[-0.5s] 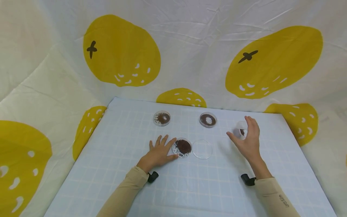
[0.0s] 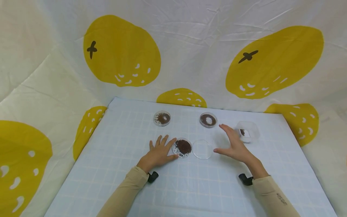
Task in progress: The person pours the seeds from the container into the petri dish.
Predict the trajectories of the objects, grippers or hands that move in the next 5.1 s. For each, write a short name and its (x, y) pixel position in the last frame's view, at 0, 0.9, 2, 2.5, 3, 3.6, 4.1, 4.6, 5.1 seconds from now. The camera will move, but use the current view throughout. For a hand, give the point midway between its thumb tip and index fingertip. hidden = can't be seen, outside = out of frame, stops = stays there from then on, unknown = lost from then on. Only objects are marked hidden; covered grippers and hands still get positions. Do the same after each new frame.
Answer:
clear petri dish lid: (203, 149) (203, 149) (203, 147) (202, 145) (192, 145) (183, 147) stops
right hand: (218, 138) (206, 151) (204, 148) (199, 146) (189, 145) (179, 146) (176, 147) (177, 147) (197, 141)

